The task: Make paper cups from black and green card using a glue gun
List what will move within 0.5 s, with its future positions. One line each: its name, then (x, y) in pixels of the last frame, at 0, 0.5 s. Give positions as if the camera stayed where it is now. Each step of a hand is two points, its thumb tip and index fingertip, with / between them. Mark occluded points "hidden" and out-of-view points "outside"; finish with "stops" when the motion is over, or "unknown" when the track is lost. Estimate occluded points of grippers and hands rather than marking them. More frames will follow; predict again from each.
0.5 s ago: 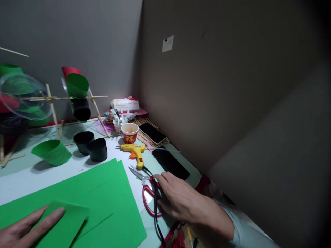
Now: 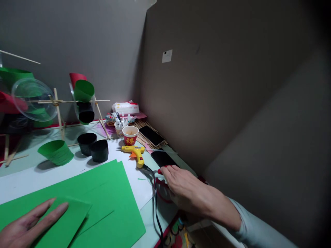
red-handled scissors: (161, 179) (170, 180)
right hand: (173, 188)/(162, 183) (154, 197)/(150, 179)

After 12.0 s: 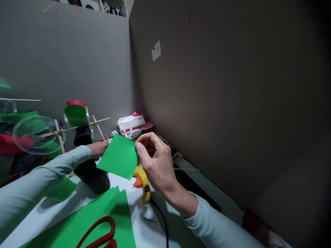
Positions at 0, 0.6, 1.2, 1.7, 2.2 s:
red-handled scissors: (96, 239) (96, 239) outside (100, 204) (97, 216)
green paper cup: (61, 189) (61, 189) (61, 189) (61, 189) (55, 185)
small trimmed green card piece: (119, 156) (113, 177) (111, 160) stops
right hand: (137, 143)/(136, 147) (116, 169)/(118, 172) outside (114, 202)/(113, 204) (41, 199)/(43, 191)

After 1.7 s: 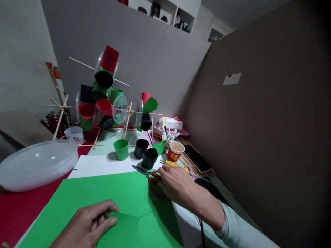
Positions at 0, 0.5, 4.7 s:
green paper cup: (122, 149) (119, 146) outside
left hand: (119, 214)/(117, 218) (118, 214)/(119, 214) outside
right hand: (162, 179)/(161, 181) (117, 152)/(117, 147) outside

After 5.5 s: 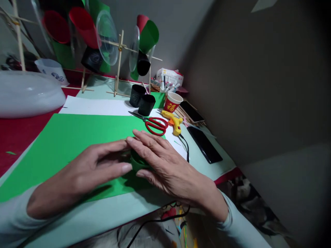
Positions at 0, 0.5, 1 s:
right hand: (136, 172)/(127, 142) (137, 179)/(128, 149) (141, 178)/(128, 146)

